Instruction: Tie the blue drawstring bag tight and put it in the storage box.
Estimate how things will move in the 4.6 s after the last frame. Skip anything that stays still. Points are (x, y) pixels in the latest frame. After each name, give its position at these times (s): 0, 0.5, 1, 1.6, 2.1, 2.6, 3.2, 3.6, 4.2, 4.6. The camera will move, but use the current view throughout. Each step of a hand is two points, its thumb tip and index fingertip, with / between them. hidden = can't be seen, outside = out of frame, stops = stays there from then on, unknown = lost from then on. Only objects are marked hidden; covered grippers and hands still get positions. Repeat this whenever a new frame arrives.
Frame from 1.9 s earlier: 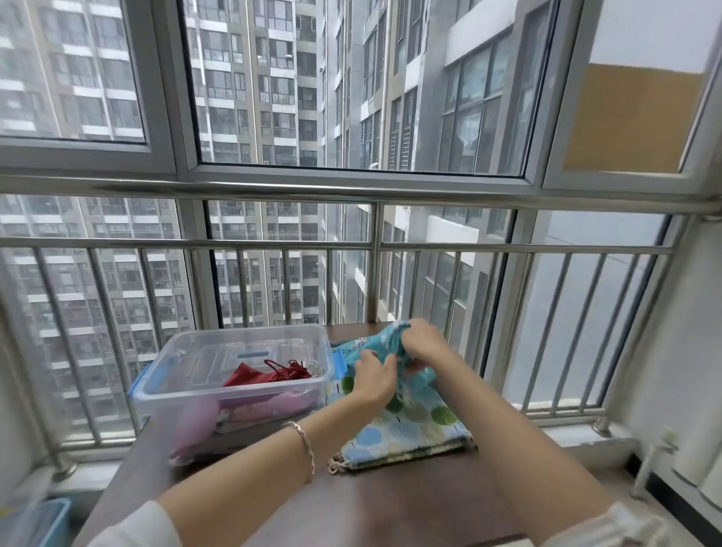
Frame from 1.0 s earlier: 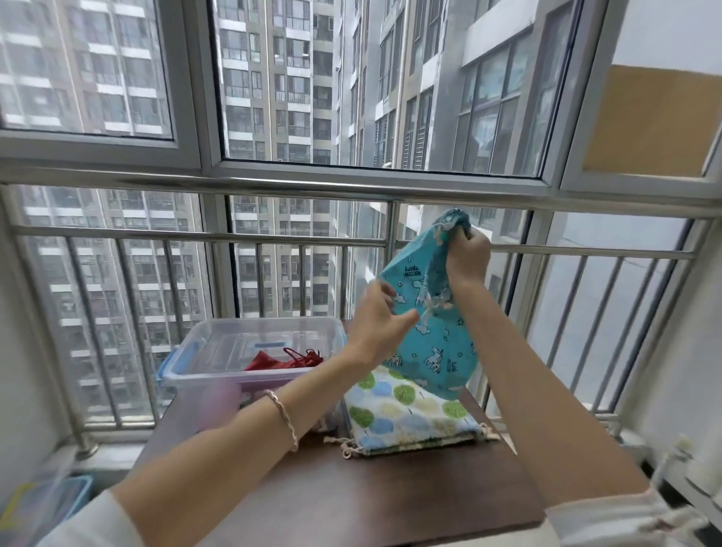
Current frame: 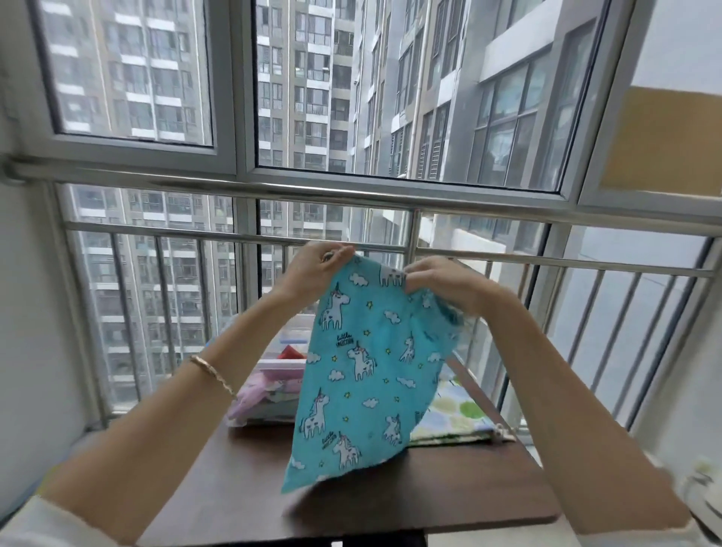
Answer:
blue unicorn drawstring bag: (367, 370) (358, 391) (352, 389) (354, 400) (352, 394) (355, 388) (356, 387) (365, 377) (365, 386) (362, 382)
left hand: (351, 252)/(353, 271) (287, 281)/(281, 313) (280, 273)/(307, 275) (302, 276)/(316, 276) (368, 253)/(363, 304) (366, 286)/(360, 305) (366, 277)/(358, 298) (350, 273)/(352, 284) (384, 310)/(367, 305) (375, 308)/(365, 314)
right hand: (399, 292)/(403, 302) (407, 303)/(432, 335) (416, 294)/(402, 289) (399, 304)/(390, 298) (355, 278)/(349, 293) (361, 274)/(361, 283) (360, 293)/(356, 292) (415, 258)/(398, 259) (378, 245)/(384, 253) (409, 230)/(417, 248)

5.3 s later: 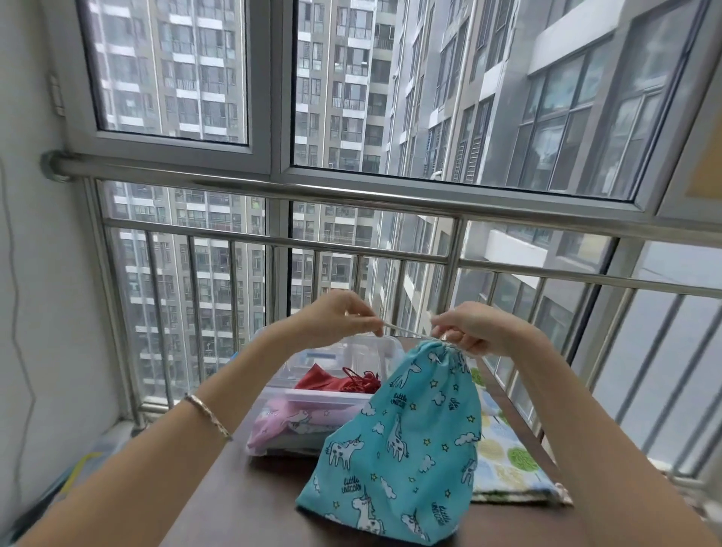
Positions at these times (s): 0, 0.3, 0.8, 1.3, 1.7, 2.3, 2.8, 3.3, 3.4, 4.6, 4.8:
blue unicorn drawstring bag: (406, 443) (399, 444) (389, 439) (394, 438) (398, 435) (399, 431) (400, 433) (398, 427) (398, 427) (400, 437) (400, 441)
left hand: (388, 326)/(384, 337) (387, 280)/(383, 288) (407, 277)/(408, 313) (421, 317)/(414, 332) (421, 317)/(418, 327) (422, 316)/(413, 327) (424, 311)/(422, 321) (404, 319)/(403, 324) (396, 314)/(394, 314) (424, 323)/(421, 300) (424, 326)/(418, 304)
right hand: (433, 328)/(437, 347) (416, 330)/(416, 348) (395, 310)/(398, 330) (405, 308)/(402, 314) (416, 319)/(422, 306) (425, 318)/(423, 311) (424, 308)/(428, 310) (448, 313)/(443, 322) (455, 320)/(451, 330) (423, 333)/(419, 336) (427, 336)/(421, 332)

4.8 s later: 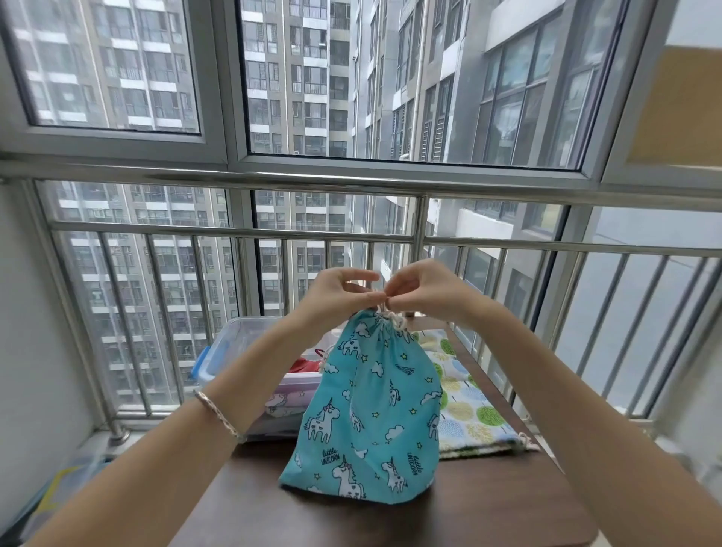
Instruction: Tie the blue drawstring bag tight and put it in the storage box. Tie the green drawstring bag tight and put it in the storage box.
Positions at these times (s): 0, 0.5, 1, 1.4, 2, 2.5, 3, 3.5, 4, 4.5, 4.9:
blue unicorn drawstring bag: (370, 409) (368, 411) (370, 408) (368, 402) (369, 347) (348, 256) (302, 304) (297, 341) (297, 359) (294, 367) (285, 373)
left hand: (386, 299)/(380, 280) (385, 312)/(382, 283) (381, 294)/(380, 299) (361, 297)/(362, 302) (332, 279)/(366, 309) (304, 279)/(332, 315) (273, 314)/(267, 318) (259, 354)/(245, 345) (277, 379)/(277, 358) (271, 364)/(257, 361) (309, 336)/(299, 330)
right hand: (390, 309)/(383, 306) (379, 297)/(373, 293) (382, 299)/(382, 294) (400, 297)/(400, 299) (381, 241)/(384, 249) (381, 135)/(365, 136) (392, 266)/(397, 268) (369, 329)/(374, 324) (342, 343)/(345, 349) (335, 363)/(340, 353) (348, 310)/(340, 308)

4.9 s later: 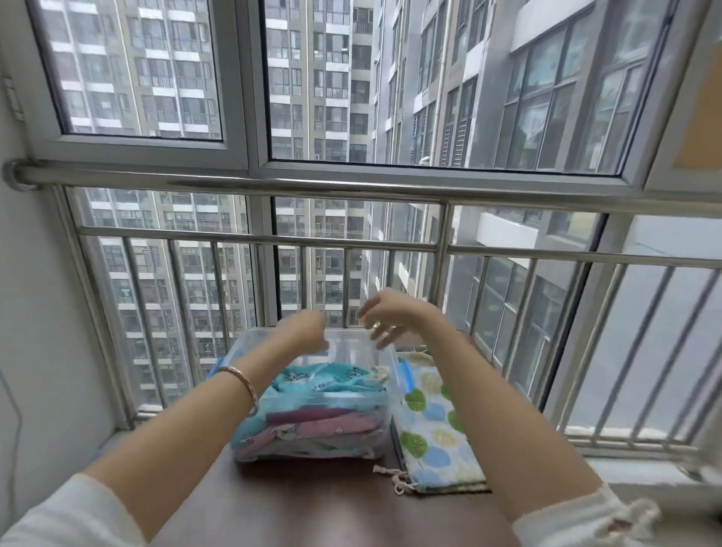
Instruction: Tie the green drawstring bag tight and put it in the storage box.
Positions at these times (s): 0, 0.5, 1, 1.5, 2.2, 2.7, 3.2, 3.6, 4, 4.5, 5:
green tree-print drawstring bag: (433, 423) (433, 423) (479, 424) (464, 345) (529, 347) (494, 446) (374, 427) (366, 423) (378, 433) (374, 482) (382, 465)
left hand: (327, 351)/(318, 345) (446, 489)/(440, 459) (441, 412)/(448, 412) (451, 466)/(432, 467) (502, 363)/(487, 342) (491, 320)/(485, 304) (330, 287)/(335, 291) (300, 298)/(291, 313) (277, 272)/(288, 278) (313, 270)/(330, 286) (372, 287)/(376, 294)
right hand: (369, 326)/(361, 323) (500, 464)/(490, 454) (466, 446)/(481, 436) (471, 276)/(459, 308) (538, 241)/(505, 275) (491, 268)/(473, 305) (417, 346)/(433, 334) (455, 315)/(453, 337) (484, 304)/(477, 296) (438, 272)/(423, 274) (361, 317)/(347, 317)

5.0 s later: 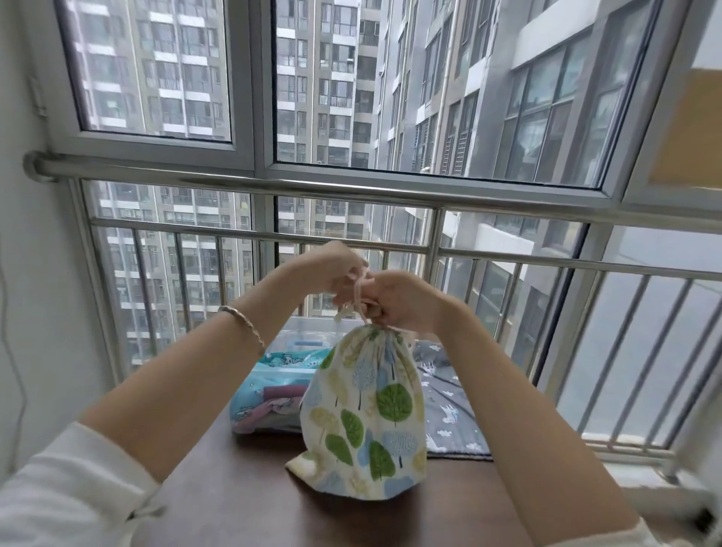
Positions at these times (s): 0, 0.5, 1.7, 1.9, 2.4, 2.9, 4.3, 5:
left hand: (363, 276)/(367, 283) (378, 286)/(351, 281) (377, 298)/(372, 307) (376, 293)/(370, 296) (324, 299)/(323, 316) (343, 233)/(356, 243) (381, 307)/(386, 319) (385, 305)/(382, 318)
right hand: (352, 297)/(340, 299) (366, 294)/(355, 303) (372, 311)/(369, 312) (384, 267)/(359, 277) (430, 262)/(433, 288) (377, 322)/(383, 334) (381, 315)/(383, 295) (388, 317)/(390, 299)

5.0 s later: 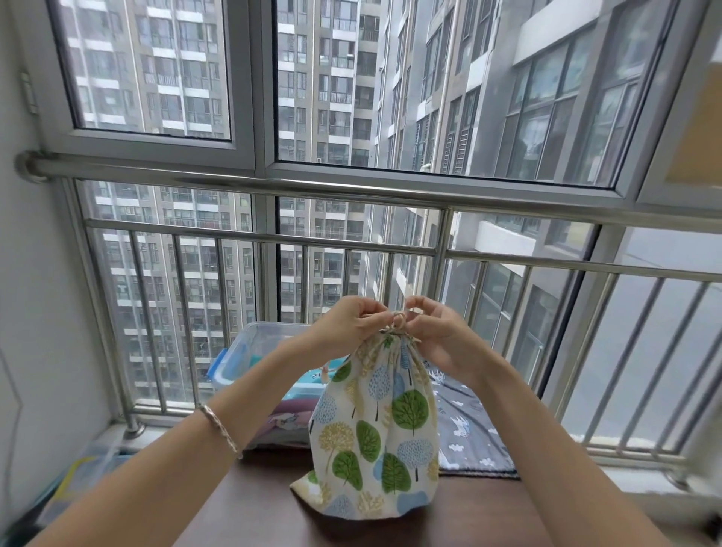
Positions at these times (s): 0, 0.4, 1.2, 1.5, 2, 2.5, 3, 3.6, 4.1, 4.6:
green tree-print drawstring bag: (375, 429) (374, 430) (373, 427) (369, 441) (368, 444) (368, 447) (370, 443) (368, 445) (369, 423) (365, 296)
left hand: (396, 316)/(393, 330) (396, 319)/(398, 333) (364, 330)/(367, 337) (377, 319)/(374, 321) (384, 333)/(383, 315) (377, 344)/(369, 336) (383, 330)/(379, 343) (368, 333)/(370, 335) (342, 309)/(351, 322) (255, 296)/(306, 321)
right hand: (401, 330)/(402, 309) (393, 325)/(402, 323) (415, 334)/(413, 342) (385, 328)/(391, 360) (376, 350)/(372, 354) (375, 341)/(371, 334) (381, 336)/(378, 341) (386, 325)/(387, 339) (367, 357)/(369, 351) (390, 154)/(378, 173)

